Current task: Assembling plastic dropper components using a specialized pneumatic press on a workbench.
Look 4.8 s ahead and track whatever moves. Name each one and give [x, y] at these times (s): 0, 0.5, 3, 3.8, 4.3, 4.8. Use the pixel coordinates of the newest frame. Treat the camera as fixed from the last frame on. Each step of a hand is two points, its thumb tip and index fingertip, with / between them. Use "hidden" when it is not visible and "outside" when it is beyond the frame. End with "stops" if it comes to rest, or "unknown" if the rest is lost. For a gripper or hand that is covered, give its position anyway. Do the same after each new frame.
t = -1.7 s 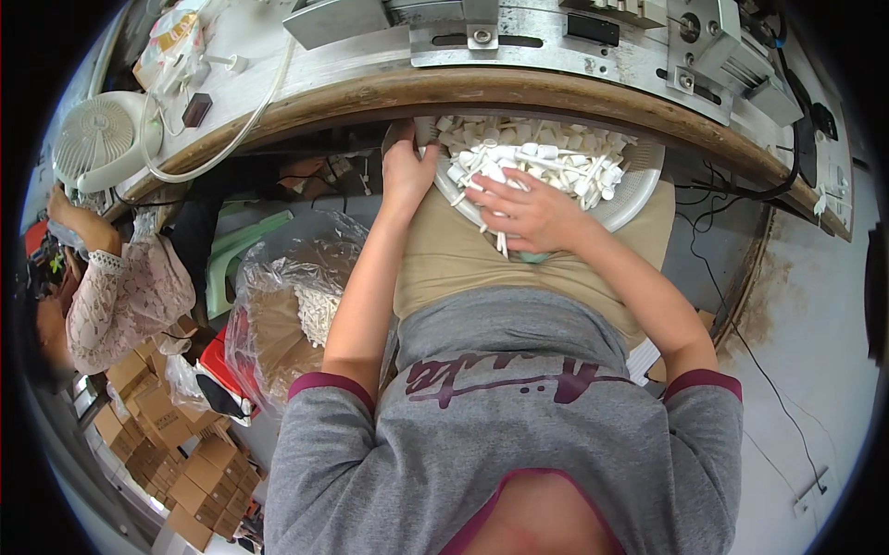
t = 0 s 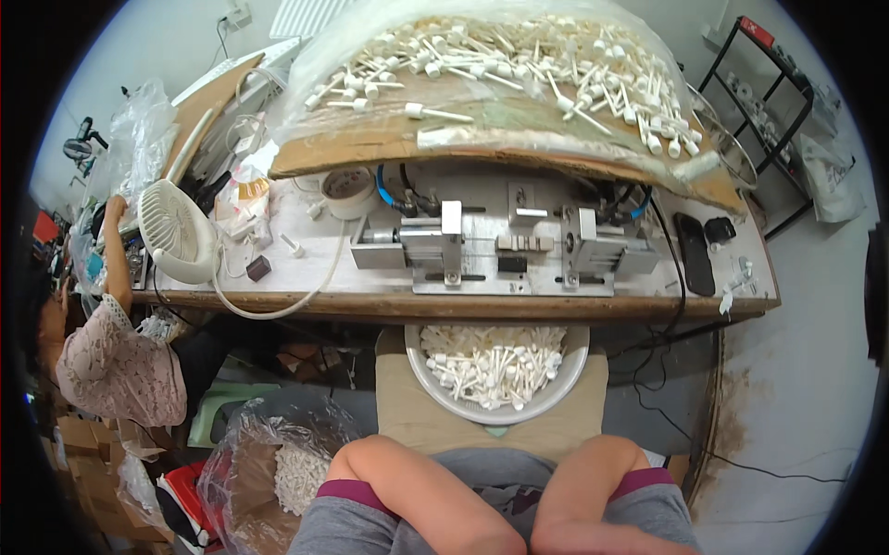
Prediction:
white plastic dropper: [433, 112] [433, 112] [433, 112] [433, 112] [445, 116] [451, 154]
left hand: outside [444, 531]/[390, 442] [454, 426]/[452, 341] [394, 382]/[376, 305] [427, 123]/[426, 104] [467, 186]/[462, 153]
right hand: [690, 531]/[766, 540] [683, 522]/[661, 484] unknown

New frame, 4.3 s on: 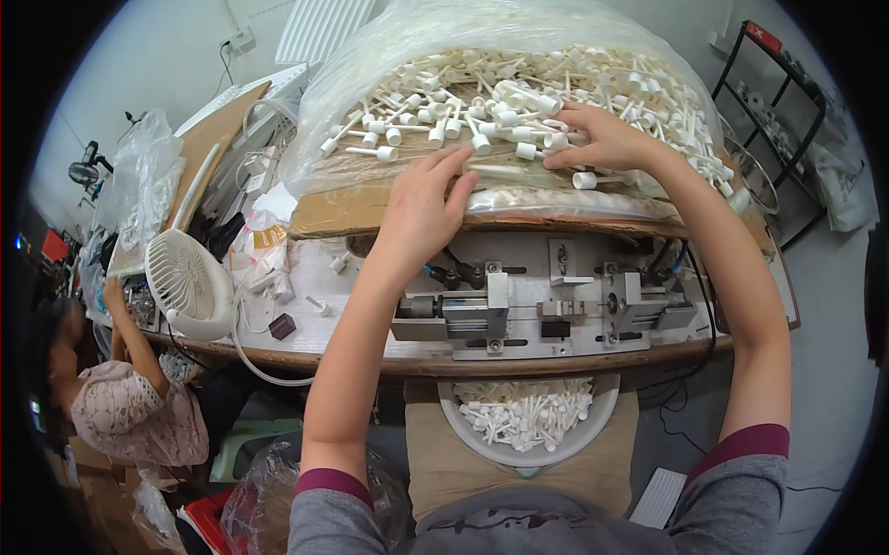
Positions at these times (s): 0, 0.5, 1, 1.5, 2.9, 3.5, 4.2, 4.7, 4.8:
white plastic dropper: [486, 169] [503, 227] [555, 310] [556, 300] hidden hidden hidden hidden hidden
white plastic dropper: hidden [601, 162] [661, 168] [643, 283] [566, 310] hidden hidden hidden hidden
white plastic dropper: hidden hidden [673, 172] [665, 296] [599, 327] [558, 304] hidden hidden hidden
bunch of white plastic droppers: hidden hidden hidden hidden hidden [586, 160] [604, 286] [644, 316] [644, 318]
white plastic dropper: hidden hidden hidden hidden hidden hidden [574, 296] [557, 307] [556, 296]
left hand: [467, 177]/[464, 153] [520, 262]/[515, 225] [552, 368]/[557, 346] [552, 359]/[560, 339] [578, 375]/[584, 343] [557, 364]/[559, 342] [574, 322]/[579, 280] [552, 365]/[558, 341] [552, 361]/[558, 339]
right hand: [550, 166]/[548, 127] [600, 155]/[599, 136] [655, 176]/[644, 190] [632, 315]/[640, 319] [606, 303]/[597, 301] [602, 176]/[603, 158] [610, 285]/[610, 265] [624, 321]/[632, 299] [627, 324]/[635, 300]

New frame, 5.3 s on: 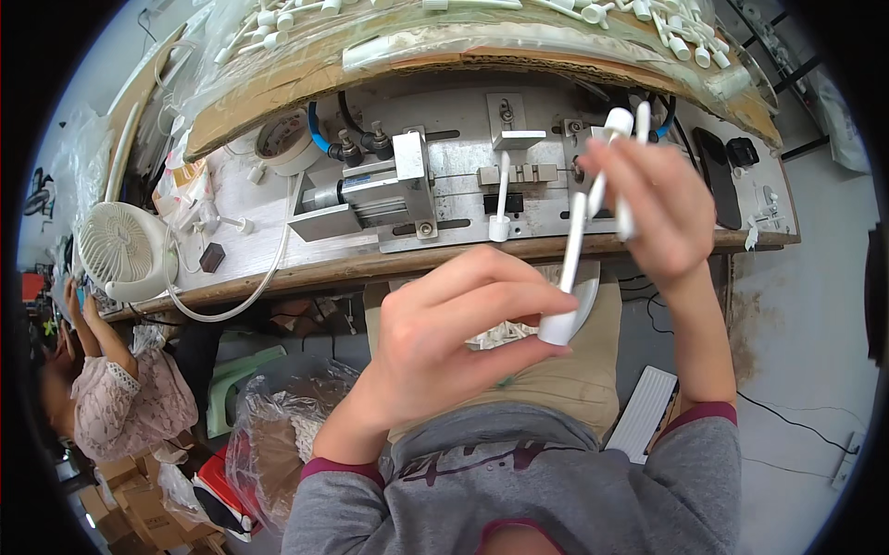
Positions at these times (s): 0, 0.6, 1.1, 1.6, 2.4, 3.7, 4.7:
bunch of white plastic droppers: [621, 160] [623, 208] [625, 221] [625, 234] [624, 212] [501, 206] hidden
white plastic dropper: [567, 277] [499, 161] hidden hidden hidden hidden hidden
white plastic dropper: hidden [588, 236] [494, 178] [501, 165] hidden hidden hidden
white plastic dropper: hidden hidden hidden hidden hidden [423, 15] [503, 204]
left hand: [545, 333]/[557, 285] [519, 253]/[524, 212] [509, 250]/[508, 221] [508, 243]/[513, 216] [507, 253]/[504, 220] [440, 38]/outside [520, 227]/[511, 173]
right hand: [605, 172]/[604, 144] [600, 176]/[596, 191] [595, 190]/[600, 194] [599, 201]/[613, 195] [659, 210]/[616, 189] [517, 226]/[515, 188] [599, 22]/[579, 26]

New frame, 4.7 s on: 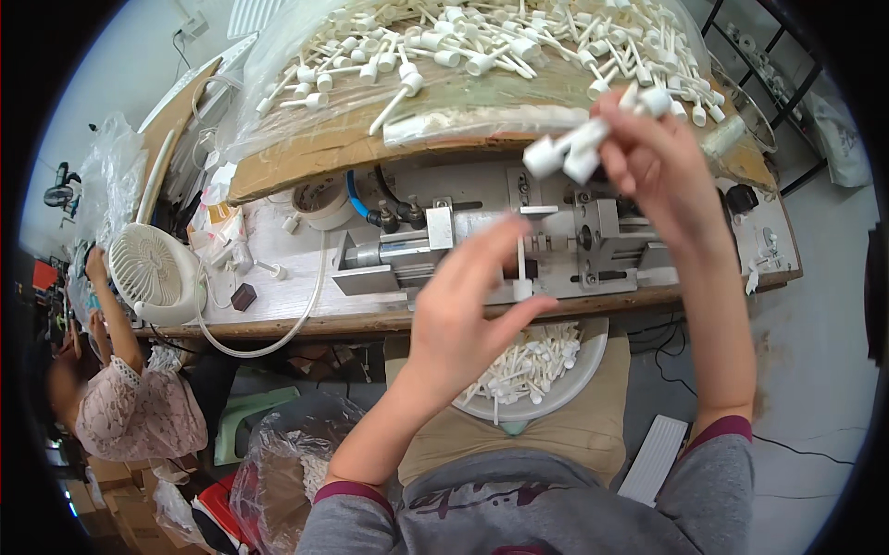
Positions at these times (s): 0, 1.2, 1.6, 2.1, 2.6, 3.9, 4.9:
bunch of white plastic droppers: [594, 135] [629, 255] [638, 252] [639, 245] [522, 305] hidden hidden
white plastic dropper: hidden [606, 266] [544, 285] [520, 234] hidden hidden hidden
white plastic dropper: [397, 100] [397, 100] [397, 100] [397, 100] [412, 77] [520, 273] [521, 234]
left hand: [537, 290]/[530, 243] [519, 306]/[526, 276] [553, 340]/[553, 297] [522, 305]/[527, 278] [417, 88]/[392, 67] [517, 323]/[529, 292] [526, 312]/[528, 288]
right hand: [607, 107]/[591, 109] [646, 234]/[626, 240] [642, 239]/[618, 222] [667, 254]/[628, 217] [543, 314]/[541, 296] [523, 72]/[513, 46] [558, 52]/[565, 46]

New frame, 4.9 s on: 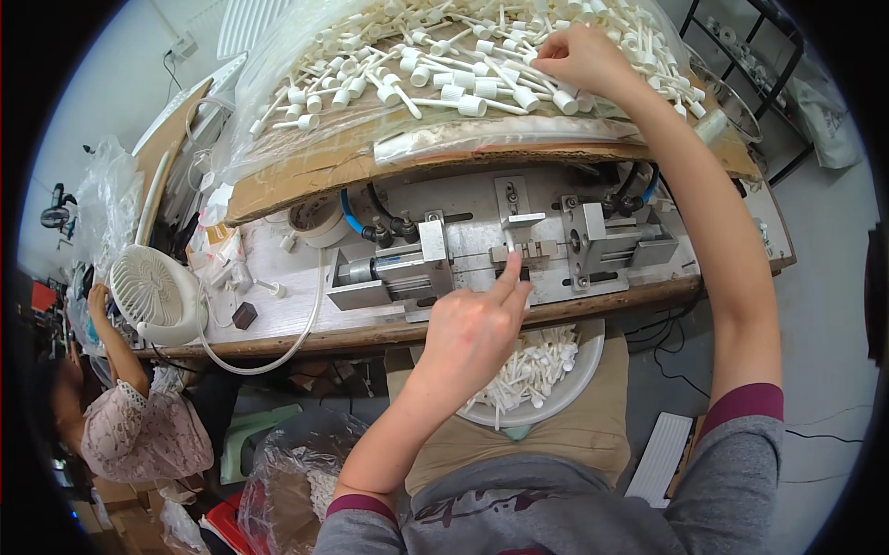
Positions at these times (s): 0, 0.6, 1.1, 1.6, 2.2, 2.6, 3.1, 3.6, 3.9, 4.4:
white plastic dropper: hidden [700, 144] [753, 229] hidden hidden hidden hidden hidden hidden hidden
white plastic dropper: hidden hidden hidden [479, 106] [509, 262] [509, 240] hidden hidden hidden hidden
bunch of white plastic droppers: hidden hidden hidden [580, 106] [518, 95] [554, 116] [542, 294] [592, 257] [584, 264] [588, 251]
left hand: [519, 318]/[519, 294] [467, 308]/[473, 263] [445, 171]/[438, 136] [453, 109]/[445, 94] [510, 315]/[517, 288] [508, 313]/[510, 287] [525, 313]/[529, 271] [513, 315]/[519, 286] [529, 322]/[535, 285] [512, 317]/[516, 292]
right hand: [536, 63]/[544, 56] [731, 153]/[720, 139] [744, 244]/[753, 234] [591, 113]/[595, 97] [493, 93]/[503, 77] [554, 112]/[550, 96] [550, 293]/[538, 257] [594, 263]/[579, 225] [590, 282]/[581, 243] [586, 253]/[601, 216]

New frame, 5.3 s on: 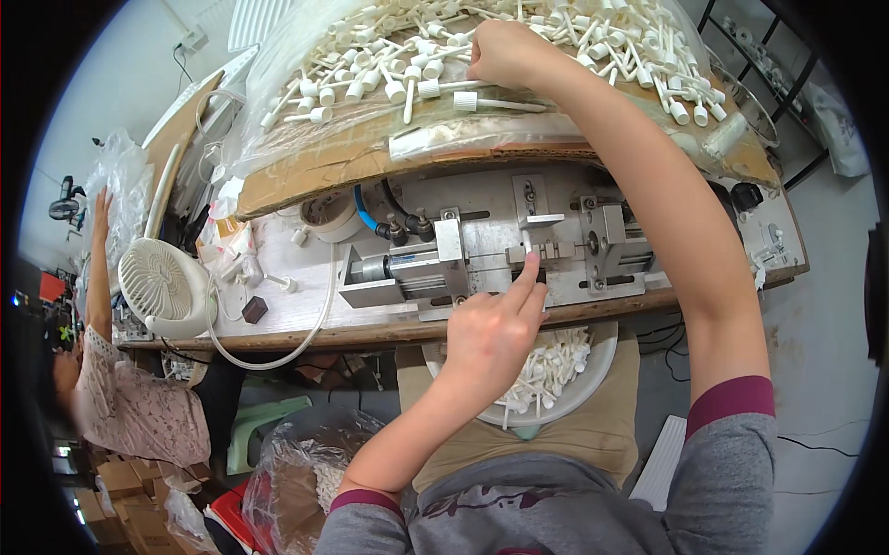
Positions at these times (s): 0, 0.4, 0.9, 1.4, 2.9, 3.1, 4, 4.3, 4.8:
bunch of white plastic droppers: [528, 244] [516, 240] [542, 345] [641, 328] [520, 290] [529, 250] hidden hidden hidden
bunch of white plastic droppers: hidden hidden hidden hidden hidden hidden [589, 130] [492, 258] [452, 318]
white plastic dropper: hidden hidden hidden hidden hidden hidden hidden [554, 277] [533, 288]
left hand: [536, 317]/[536, 292] [526, 312]/[525, 288] [540, 383]/[543, 358] [600, 376]/[616, 328] [526, 343]/[527, 310] [535, 316]/[534, 294] [560, 256]/[558, 199] [503, 247]/[538, 246] [456, 301]/[486, 306]
right hand: [468, 70]/[482, 61] [649, 80]/[635, 61] [764, 246]/[769, 240] [660, 319]/[647, 309] [599, 164]/[597, 138] [586, 79]/[602, 56] [579, 146]/[569, 97] [553, 304]/[542, 257] [545, 329]/[537, 303]

